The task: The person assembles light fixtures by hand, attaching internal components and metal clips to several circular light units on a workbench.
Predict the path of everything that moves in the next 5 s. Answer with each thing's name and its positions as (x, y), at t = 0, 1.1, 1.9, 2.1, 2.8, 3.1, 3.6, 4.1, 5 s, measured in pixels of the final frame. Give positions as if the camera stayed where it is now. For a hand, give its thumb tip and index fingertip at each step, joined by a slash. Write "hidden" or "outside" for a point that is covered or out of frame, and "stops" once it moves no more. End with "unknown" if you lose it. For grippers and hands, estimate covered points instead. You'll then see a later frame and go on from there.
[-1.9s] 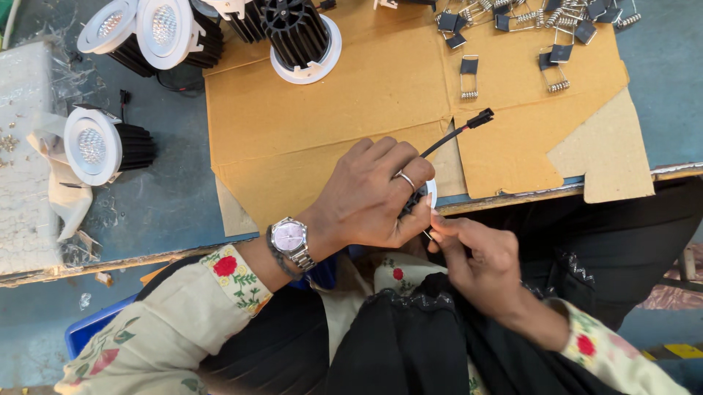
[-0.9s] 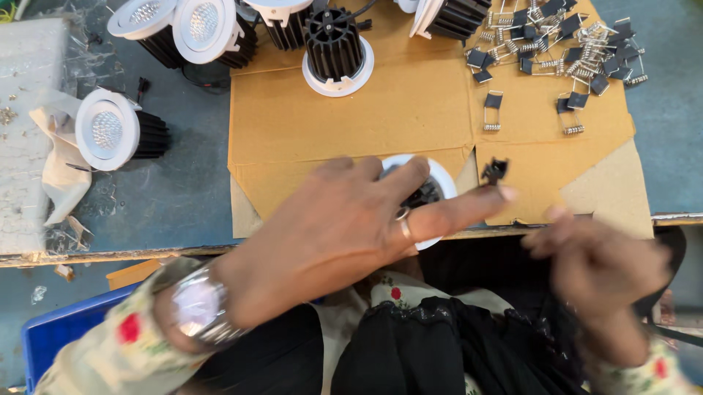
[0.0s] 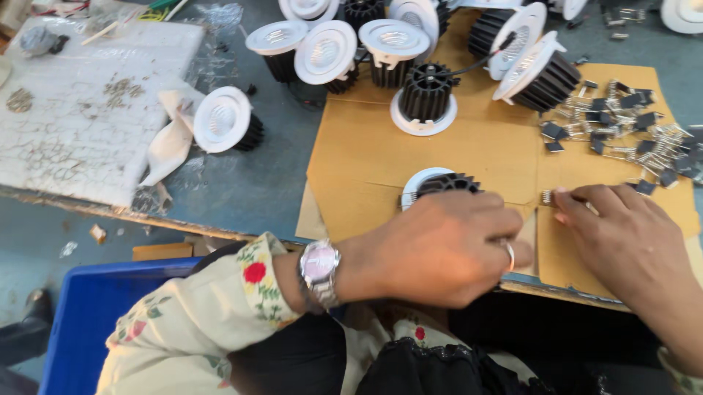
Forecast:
white downlight with black heat sink: (442, 195) (442, 195) (442, 195) (442, 195) (457, 225) (458, 238) (458, 238) (454, 242) (453, 243)
metal spring clip with black tab: (551, 197) hidden (509, 272) (495, 291) (477, 304) (478, 302) hidden hidden hidden
left hand: (497, 272)/(511, 264) (540, 300)/(512, 283) (517, 280)/(474, 290) (504, 264)/(475, 240) (461, 280)/(482, 234) (463, 305)/(481, 257) (485, 296)/(485, 264) (492, 295)/(485, 267) (475, 289)/(493, 264)
right hand: (568, 218)/(562, 196) (537, 277)/(533, 269) (496, 293)/(509, 284) (492, 298)/(501, 284) (481, 314)/(474, 305) (482, 311)/(476, 304) (474, 296)/(460, 289) (461, 303)/(445, 293) (461, 310)/(464, 305)

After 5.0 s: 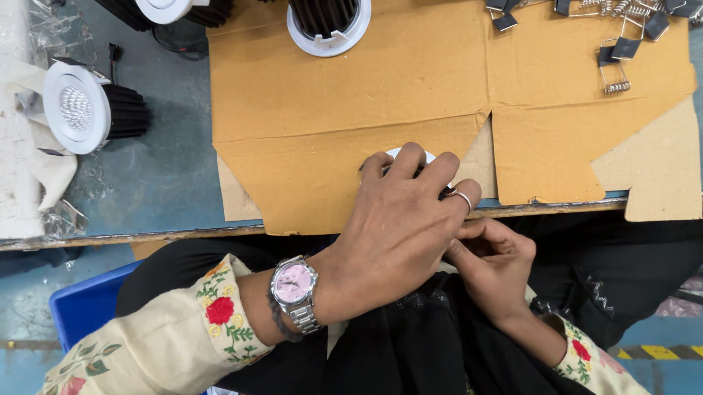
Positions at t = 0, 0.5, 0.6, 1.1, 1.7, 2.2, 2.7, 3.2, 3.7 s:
white downlight with black heat sink: (411, 179) (416, 179) (420, 183) (435, 223) (437, 208) (441, 208) (437, 210) (447, 209) (441, 200)
metal spring clip with black tab: hidden hidden hidden (459, 229) (478, 206) (480, 204) (474, 212) (474, 213) (470, 204)
left hand: (448, 229)/(466, 193) (446, 230)/(466, 194) (449, 229)/(463, 193) (447, 249)/(471, 190) (445, 236)/(464, 167) (443, 235)/(464, 169) (453, 229)/(456, 156) (468, 220)/(465, 151) (468, 197)/(463, 133)
right hand: (446, 239)/(448, 232) (453, 229)/(462, 218) (455, 229)/(463, 216) (455, 237)/(465, 230) (490, 196)/(492, 199) (491, 191)/(492, 193) (483, 222)/(482, 211) (480, 225)/(477, 210) (471, 216)/(467, 201)

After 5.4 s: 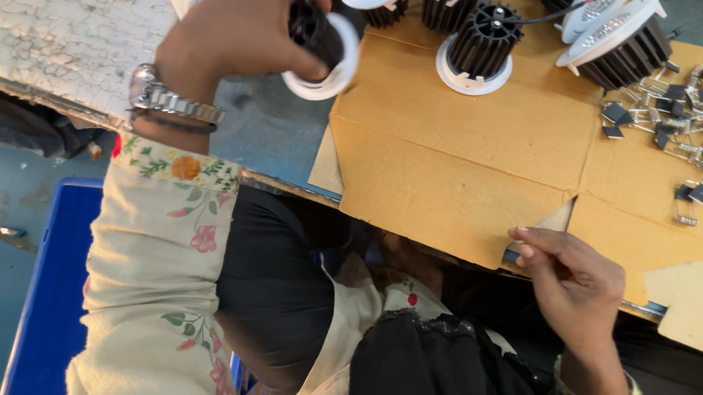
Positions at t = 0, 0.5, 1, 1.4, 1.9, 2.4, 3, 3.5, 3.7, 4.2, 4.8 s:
white downlight with black heat sink: (319, 49) (408, 30) (270, 43) (241, 25) stops
white downlight with black heat sink: (479, 49) (479, 49) (479, 49) (479, 49) (476, 119) (488, 188) (470, 176) stops
white downlight with black heat sink: hidden hidden (240, 9) (233, 9) outside stops
metal spring clip with black tab: (685, 206) (685, 206) (685, 206) (685, 206) (685, 206) outside (569, 263) (528, 252) (535, 247) (553, 234) (510, 258)
left hand: (319, 69)/(322, 16) (331, 52)/(335, 23) (249, 13)/(236, 10) (241, 18)/(228, 9) (426, 138)/(457, 64) (499, 227)/(523, 145) (534, 281)/(525, 259) (539, 282)/(505, 248) (538, 269)/(496, 251) (554, 244)/(524, 243) (513, 252)/(474, 266)
right hand: (527, 240)/(524, 228) (396, 82)/outside (284, 94)/(258, 19) (321, 82)/(299, 10) (495, 149)/(503, 93) outside (564, 263)/(582, 242) (541, 248)/(545, 240) (523, 249)/(530, 246) (549, 228)/(547, 224) (492, 273)/(511, 259)

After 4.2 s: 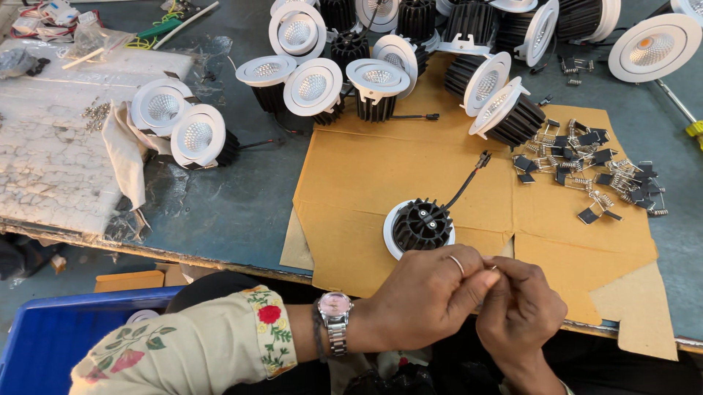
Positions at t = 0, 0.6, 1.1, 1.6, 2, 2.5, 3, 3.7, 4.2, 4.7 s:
white downlight with black heat sink: (420, 229) (420, 229) (420, 229) (449, 280) (452, 276) (443, 275) (439, 275) (442, 275) (443, 283) (448, 289)
metal spring clip with black tab: (493, 269) (469, 298) (464, 326) (457, 322) (460, 323) hidden hidden (449, 321) (453, 310) (464, 315)
left hand: (490, 277)/(471, 280) (470, 290)/(443, 310) (435, 260)/(483, 235) (458, 321)/(477, 281) (473, 320)/(477, 289) (478, 319)/(473, 294) (465, 320)/(471, 301) (463, 312)/(470, 298) (460, 307)/(466, 295) (459, 320)/(469, 297)
right hand: (496, 265)/(495, 261) (462, 315)/(473, 299) (464, 337)/(458, 321) (465, 327)/(455, 320) (462, 329)/(452, 323) (441, 327)/(426, 315) (442, 336)/(439, 336) (449, 322)/(456, 319) (458, 322)/(474, 321) (477, 312)/(479, 314)

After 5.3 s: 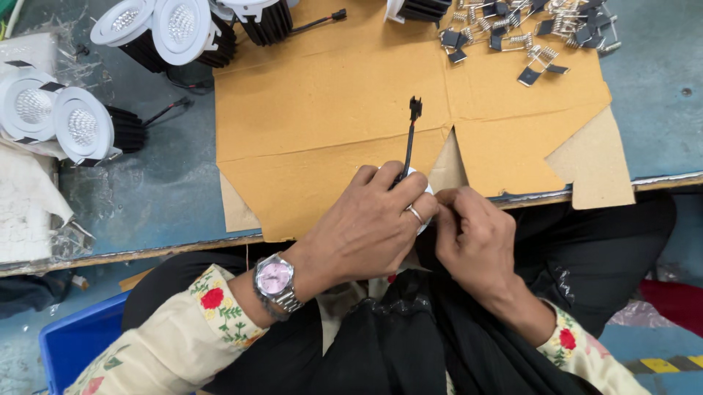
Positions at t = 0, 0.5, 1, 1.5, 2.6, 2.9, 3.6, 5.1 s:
white downlight with black heat sink: (403, 201) (404, 197) (404, 171) (401, 158) (402, 154) (403, 155) (371, 158) (364, 135)
metal spring clip with black tab: hidden hidden (416, 212) (421, 200) (420, 199) (421, 198) hidden hidden
metal spring clip with black tab: (534, 68) (534, 68) (534, 68) (534, 68) (534, 68) (534, 68) (534, 68) (532, 37)
left hand: (413, 229)/(421, 206) (432, 220)/(436, 169) (430, 183)/(405, 134) (432, 167)/(400, 126) (435, 160)/(405, 125) (436, 162)/(407, 124) (357, 189)/(396, 152) (361, 167)/(374, 154)
right hand: (440, 204)/(440, 201) (429, 233)/(439, 226) (427, 208)/(426, 211) (424, 202)/(419, 209) (424, 204)/(422, 210) (425, 204)/(421, 217) (482, 192)/(492, 193) (543, 45)/(543, 32)

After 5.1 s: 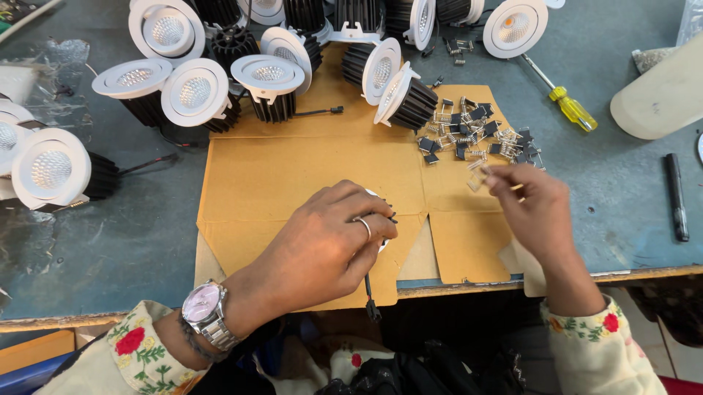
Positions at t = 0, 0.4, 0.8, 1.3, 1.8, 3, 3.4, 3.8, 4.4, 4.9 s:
white downlight with black heat sink: (362, 222) (357, 223) (354, 233) (348, 224) (348, 224) (374, 260) (373, 271) (371, 270) (377, 258) (379, 273)
metal spring clip with black tab: (479, 176) (462, 170) (451, 169) (398, 271) (421, 258) (398, 303) (387, 318) (386, 314) (386, 314) (391, 317)
left hand: (373, 246)/(385, 236) (375, 237)/(381, 222) (372, 238)/(373, 223) (409, 282)/(383, 277) (419, 269)/(394, 281) (365, 290)/(395, 250) (380, 321)/(397, 281) (384, 315)/(393, 275) (376, 293)/(406, 265) (375, 307)/(409, 279)
right hand: (486, 182)/(486, 174) (471, 179)/(474, 166) (460, 174)/(457, 166) (410, 275)/(408, 266) (425, 258)/(421, 255) (400, 307)/(387, 304) (391, 320)/(376, 319) (385, 322)/(372, 320) (389, 315)/(377, 315) (392, 320)/(380, 318)

